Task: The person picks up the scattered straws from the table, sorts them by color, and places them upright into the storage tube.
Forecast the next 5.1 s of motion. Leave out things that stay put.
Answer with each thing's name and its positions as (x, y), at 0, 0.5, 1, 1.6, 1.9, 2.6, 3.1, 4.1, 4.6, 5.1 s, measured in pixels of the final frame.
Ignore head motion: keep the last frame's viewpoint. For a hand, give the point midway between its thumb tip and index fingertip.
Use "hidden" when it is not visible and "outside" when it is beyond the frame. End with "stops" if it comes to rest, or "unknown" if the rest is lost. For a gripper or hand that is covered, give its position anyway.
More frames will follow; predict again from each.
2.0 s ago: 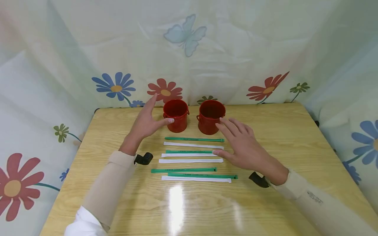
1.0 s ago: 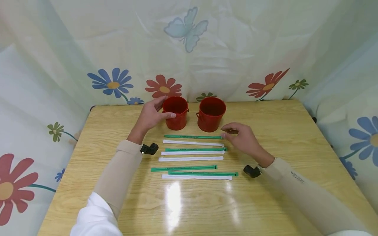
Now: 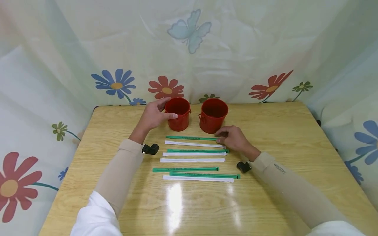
green wrapped straw: (195, 138) (196, 140) (202, 130) (197, 93) (193, 71) (177, 57) (173, 62) (173, 69) (172, 71) (171, 97)
right hand: (224, 139) (227, 141) (231, 142) (211, 123) (203, 108) (186, 93) (183, 93) (183, 98) (183, 98) (190, 97)

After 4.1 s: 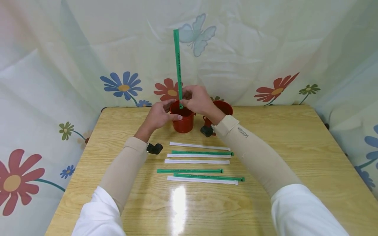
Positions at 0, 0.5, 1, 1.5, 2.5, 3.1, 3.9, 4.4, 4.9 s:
green wrapped straw: (179, 71) (177, 73) (177, 99) stops
green wrapped straw: (202, 153) (202, 153) (202, 153) (202, 153) (202, 153) (202, 151) (201, 151) (202, 145) (202, 133)
right hand: (188, 100) (188, 99) (195, 98) (203, 110) (225, 143) (228, 153) (230, 153) (231, 149) (227, 145)

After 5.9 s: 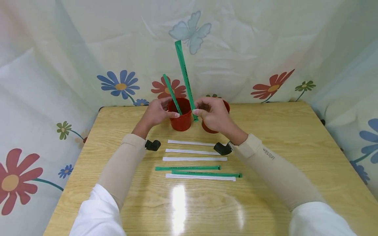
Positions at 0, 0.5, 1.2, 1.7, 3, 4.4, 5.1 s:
green wrapped straw: (188, 83) (181, 66) (176, 72) (177, 80) (174, 96) stops
right hand: (203, 111) (192, 95) (187, 95) (189, 102) (192, 108) (218, 165) (220, 169)

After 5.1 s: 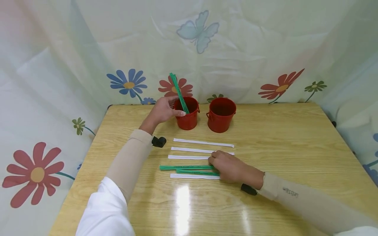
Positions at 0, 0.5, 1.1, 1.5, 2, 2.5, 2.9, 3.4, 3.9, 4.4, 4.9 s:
green wrapped straw: (193, 168) (195, 147) (198, 107) (193, 89) (188, 74) (188, 71) (186, 75) (186, 79) (181, 95) stops
right hand: (225, 168) (228, 156) (216, 131) (208, 118) (200, 103) (197, 98) (196, 99) (196, 102) (199, 107) (215, 140) (234, 170)

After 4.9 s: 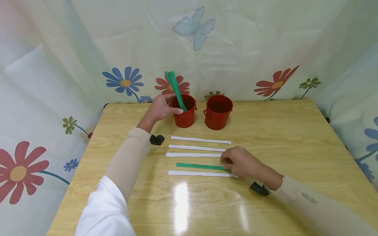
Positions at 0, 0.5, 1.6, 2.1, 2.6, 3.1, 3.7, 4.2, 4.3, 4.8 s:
green wrapped straw: (210, 167) (210, 171) (206, 139) (202, 109) (194, 78) (186, 70) (183, 80) (178, 92) stops
right hand: (232, 167) (232, 171) (221, 150) (214, 128) (203, 100) (194, 88) (193, 95) (195, 96) (197, 98) (212, 130)

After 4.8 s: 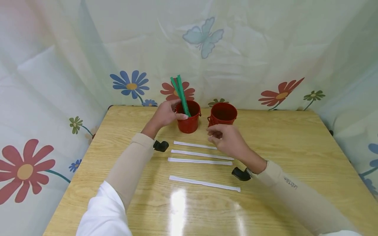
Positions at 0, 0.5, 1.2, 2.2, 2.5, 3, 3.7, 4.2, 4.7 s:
white wrapped straw: (204, 184) (204, 184) (205, 185) (226, 176) (234, 152) (247, 111) (239, 79) (227, 86) (238, 104)
left hand: (195, 108) (193, 102) (224, 108) (230, 110) stops
right hand: (216, 136) (224, 169) (229, 186) (249, 176) (249, 160) (248, 127) (241, 97) (233, 100) (233, 101)

